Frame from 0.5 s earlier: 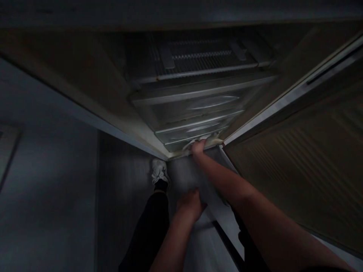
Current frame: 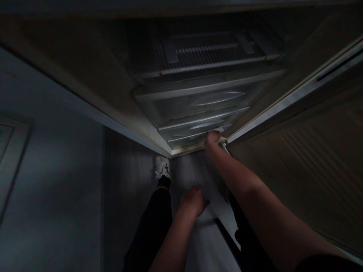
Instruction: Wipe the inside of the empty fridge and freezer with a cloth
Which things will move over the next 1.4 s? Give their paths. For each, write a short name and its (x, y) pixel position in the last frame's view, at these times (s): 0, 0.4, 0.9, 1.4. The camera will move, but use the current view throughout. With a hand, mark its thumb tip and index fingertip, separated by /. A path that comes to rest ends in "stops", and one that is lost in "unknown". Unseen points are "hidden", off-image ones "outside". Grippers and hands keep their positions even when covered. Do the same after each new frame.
white cloth: hidden (174, 146) (194, 148) (294, 196)
left hand: (208, 201)/(202, 190) (205, 205)/(198, 192) (191, 173)/(190, 169) (309, 212)/(287, 197)

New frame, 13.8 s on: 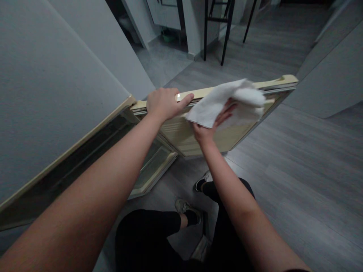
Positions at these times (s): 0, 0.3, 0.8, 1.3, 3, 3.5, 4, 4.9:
white cloth: (227, 102) (215, 127) (218, 140) (220, 150) hidden outside (155, 265) outside
cream-edged freezer door: (218, 125) (214, 118) (214, 115) (217, 118) hidden (126, 237) (94, 224) (100, 200)
left hand: (191, 95)/(178, 98) (192, 96)/(179, 98) (193, 91)/(178, 96) (192, 95)/(178, 99) (168, 231)/(170, 219) outside/(127, 267) outside (46, 242)/(41, 238)
right hand: (188, 116)/(213, 102) (193, 135)/(200, 127) unknown

